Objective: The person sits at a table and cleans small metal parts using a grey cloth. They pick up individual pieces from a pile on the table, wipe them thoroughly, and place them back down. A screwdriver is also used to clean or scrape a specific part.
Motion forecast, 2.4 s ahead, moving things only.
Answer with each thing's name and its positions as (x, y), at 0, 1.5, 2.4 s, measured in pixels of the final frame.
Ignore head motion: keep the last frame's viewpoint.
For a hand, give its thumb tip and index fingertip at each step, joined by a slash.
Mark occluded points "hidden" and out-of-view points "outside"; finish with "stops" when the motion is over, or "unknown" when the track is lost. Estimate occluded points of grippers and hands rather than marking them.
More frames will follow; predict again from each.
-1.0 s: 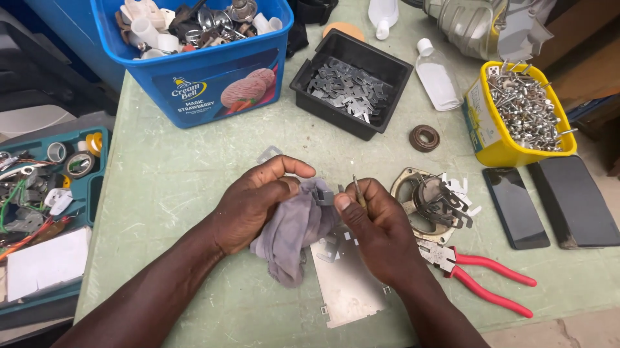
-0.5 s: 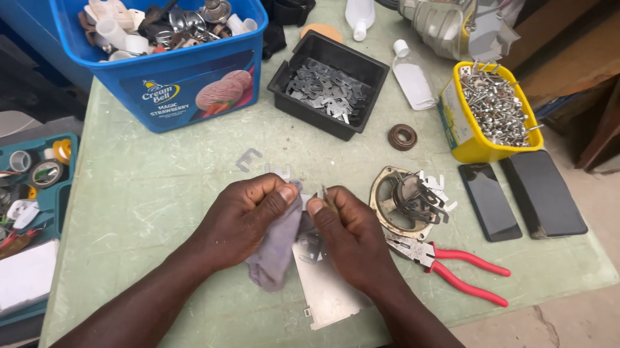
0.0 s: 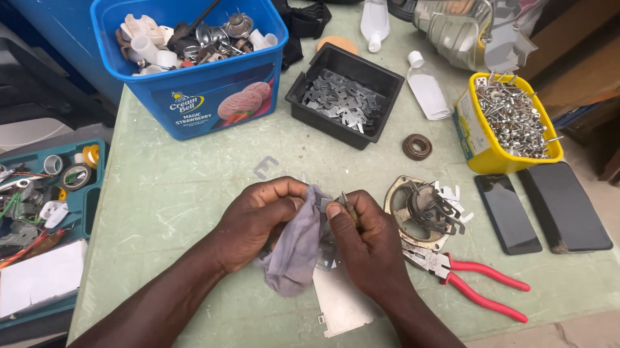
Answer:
small flat E-shaped metal piece: (325, 204) (315, 213) (318, 213)
small screwdriver: (350, 208) (330, 220) (335, 222)
left hand: (300, 204)/(316, 203) (294, 192)/(286, 220) (294, 188)/(299, 209)
right hand: (332, 209)/(343, 231) (314, 222)/(323, 242) (316, 226)/(333, 248)

